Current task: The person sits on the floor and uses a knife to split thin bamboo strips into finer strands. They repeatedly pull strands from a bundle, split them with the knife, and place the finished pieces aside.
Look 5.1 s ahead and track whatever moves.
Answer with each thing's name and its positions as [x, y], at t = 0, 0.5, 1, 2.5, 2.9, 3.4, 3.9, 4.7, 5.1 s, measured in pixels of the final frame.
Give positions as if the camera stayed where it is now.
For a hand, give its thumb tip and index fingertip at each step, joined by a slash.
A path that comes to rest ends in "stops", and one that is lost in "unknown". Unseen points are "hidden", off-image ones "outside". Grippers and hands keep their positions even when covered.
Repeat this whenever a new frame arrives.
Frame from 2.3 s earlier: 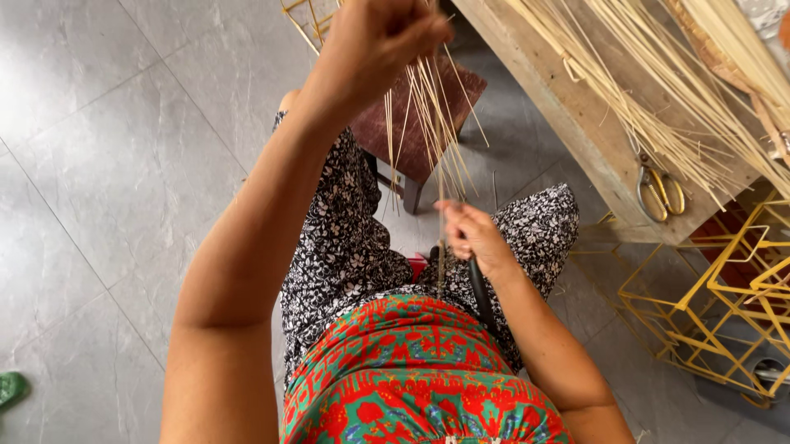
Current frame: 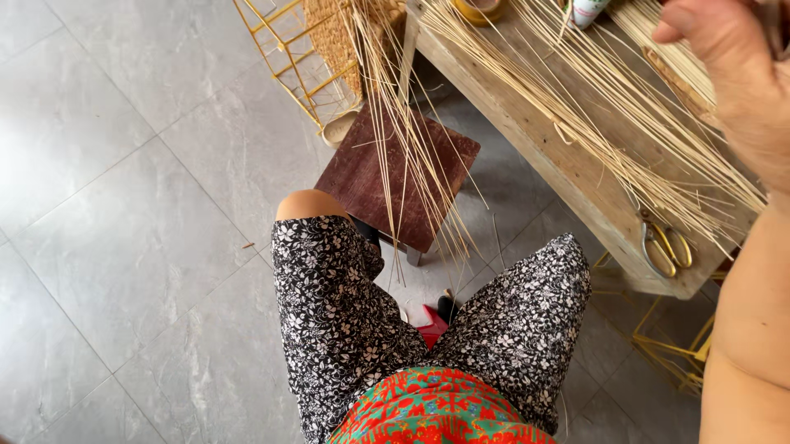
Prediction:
knife with black and red handle: hidden [538, 202] [472, 209] [475, 193] [478, 234] [483, 287] [470, 290] [588, 138] [650, 88]
bundle of split bamboo strands: [397, 123] [397, 123] [397, 123] [417, 155] [419, 146] [410, 148] [406, 132] [397, 107] [397, 107]
right hand: [658, 35]/[664, 16] [500, 170]/[496, 178] [443, 161]/[439, 168] [460, 183]/[464, 198] [444, 204]/[446, 214] [451, 218]/[450, 223] [460, 235]/[451, 240] [572, 151]/[563, 153] [644, 95]/[645, 84]

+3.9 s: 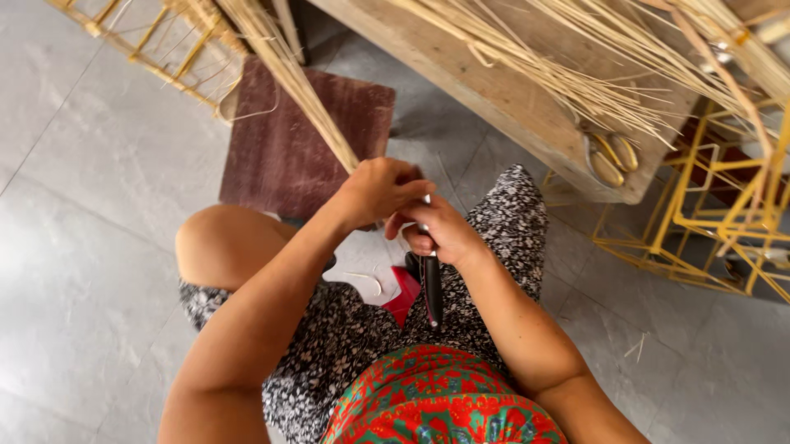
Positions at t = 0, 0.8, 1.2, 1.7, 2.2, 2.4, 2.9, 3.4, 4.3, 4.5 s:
knife with black and red handle: [430, 261] [514, 56] outside outside outside outside [487, 202] [459, 247] [505, 288] [524, 338]
bundle of split bamboo strands: [309, 105] [288, 76] stops
long bamboo strip: hidden hidden hidden hidden outside outside [257, 149] [285, 211] [331, 347] [445, 328]
left hand: [430, 185]/[419, 185] [338, 95]/[331, 82] [377, 84]/[374, 78] [381, 67]/[377, 61] [393, 76]/[389, 61] [408, 72]/[402, 31] [67, 95]/[114, 97] [303, 286]/[305, 272] [438, 337]/[443, 326] [427, 351]/[432, 337]
right hand: [404, 208]/[396, 215] [499, 76]/[491, 80] outside outside outside [488, 3]/outside [462, 198]/[469, 190] [445, 271]/[437, 262] [476, 316]/[452, 291] [557, 379]/[488, 298]

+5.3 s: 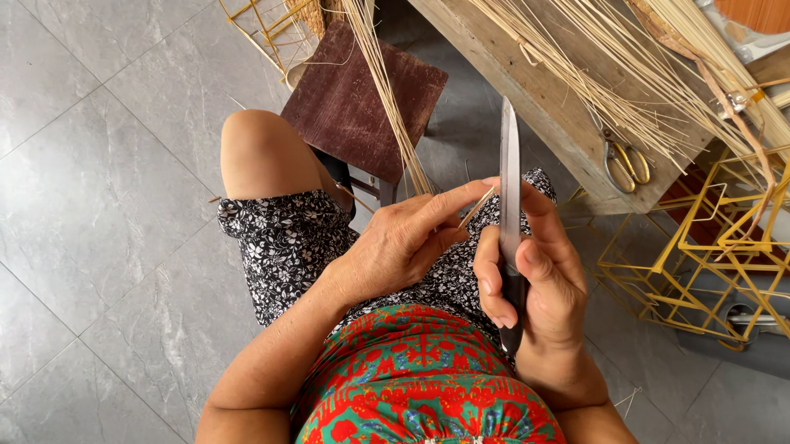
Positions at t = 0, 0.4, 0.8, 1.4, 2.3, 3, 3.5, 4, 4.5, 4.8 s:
knife with black and red handle: [510, 228] [510, 230] [513, 230] [513, 232] [488, 227] [493, 213] [468, 210] [463, 208] [468, 203] [484, 195]
long bamboo strip: [475, 210] [476, 210] [479, 210] [492, 202] [481, 175] [484, 163] [476, 152] [484, 143] [503, 134] [520, 134]
left hand: [462, 238]/[486, 178] [459, 237]/[486, 174] [462, 235]/[489, 177] [449, 229]/[487, 181] [455, 210]/[469, 172] [442, 199]/[453, 162] [438, 184]/[442, 178] [437, 184]/[441, 180] [436, 181]/[439, 178] [432, 182]/[437, 171]
right hand: [537, 247]/[507, 175] [535, 250]/[511, 179] [538, 250]/[510, 181] [539, 255]/[510, 184] [515, 230]/[490, 171] [520, 215]/[489, 154] [486, 202]/[459, 156] [480, 199]/[453, 159] [485, 190]/[457, 154] [505, 185]/[478, 144]

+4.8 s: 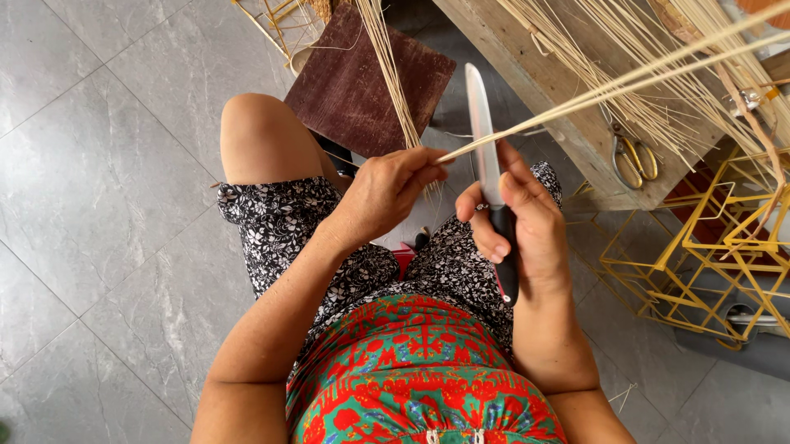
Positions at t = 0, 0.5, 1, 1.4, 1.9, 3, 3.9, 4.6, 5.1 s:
knife with black and red handle: [492, 185] [480, 188] [476, 187] [468, 190] [474, 187] [473, 182] [480, 192] [445, 217] [433, 208]
long bamboo strip: [531, 123] [528, 116] [546, 100] [543, 96] [567, 96] [575, 100] [583, 103] [416, 151] [446, 101]
left hand: [439, 171]/[445, 160] [437, 167]/[447, 155] [442, 168]/[449, 150] [445, 167]/[443, 165] [444, 168]/[450, 153] [442, 166]/[449, 153] [486, 140]/[481, 127] [497, 8]/[477, 25] [410, 40]/[407, 39]
right hand: [515, 175]/[488, 133] [501, 174]/[470, 138] [495, 172]/[468, 135] [483, 175]/[455, 141] [490, 174]/[463, 139] [491, 171]/[466, 137] [492, 162]/[462, 137] [439, 182]/[417, 158] [431, 192]/[413, 172]

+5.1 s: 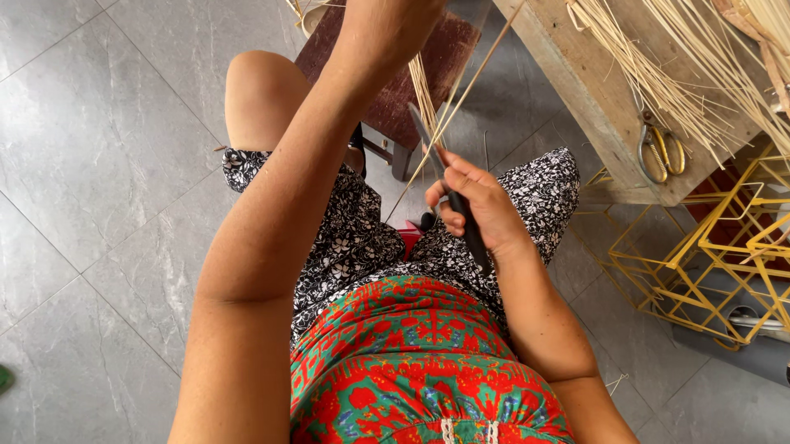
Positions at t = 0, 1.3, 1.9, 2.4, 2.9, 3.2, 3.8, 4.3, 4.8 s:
knife with black and red handle: [451, 189] [444, 206] [435, 218] [503, 175] [488, 35] [495, 36] [567, 128] [667, 114] [665, 95]
long bamboo strip: [475, 74] hidden hidden [374, 86] [449, 80] [491, 102] [554, 115] [659, 108] [658, 83]
fine curved bamboo strand: hidden hidden hidden hidden [420, 62] [429, 85] [455, 70] outside hidden
right hand: [451, 171]/[432, 149] [437, 185]/[423, 168] [426, 198]/[413, 187] [487, 154]/[477, 147] [468, 45]/[459, 42] [458, 46]/[458, 59] [536, 138]/[537, 143] [635, 115]/[632, 103] [629, 103]/[625, 86]

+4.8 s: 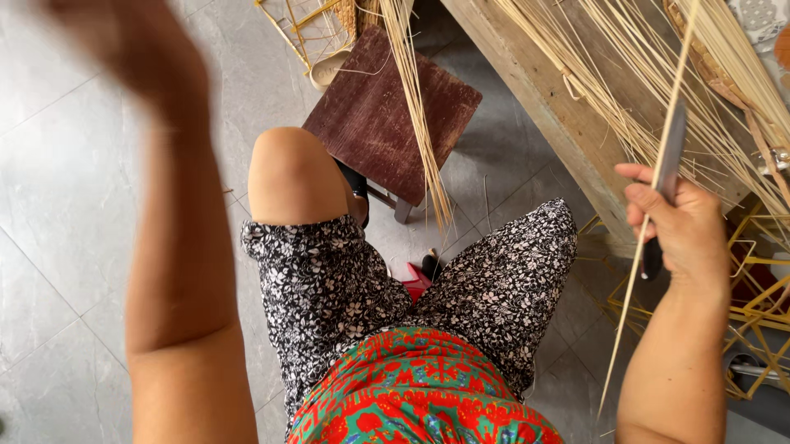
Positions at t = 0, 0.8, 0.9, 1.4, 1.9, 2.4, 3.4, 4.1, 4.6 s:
knife with black and red handle: [664, 185] [598, 160] [592, 159] [511, 163] [499, 268] [549, 266] [598, 174] [600, 117] [600, 117]
gold-handled scissors: [656, 213] [656, 213] [656, 213] [656, 213] [656, 213] [656, 213] [656, 213] [656, 213] [645, 197]
bundle of split bamboo strands: [412, 99] [414, 114] stops
long bamboo strip: [657, 173] [585, 175] [577, 172] [504, 197] [441, 215] [364, 165] [338, 208] [355, 186] [361, 190]
left hand: outside [425, 162]/[426, 152] [423, 176]/[432, 159] [506, 242]/[507, 247] [421, 183]/[415, 176] [259, 115]/[248, 107] [416, 192]/[419, 183] [412, 170]/[417, 159] [429, 170]/[433, 163]
right hand: [630, 189]/[626, 172] [565, 176]/[556, 161] [559, 171]/[547, 157] [491, 154]/[479, 144] [473, 273]/[467, 266] [523, 267]/[518, 265] [587, 172]/[593, 158] [642, 108]/[661, 85] [642, 222]/[653, 203]

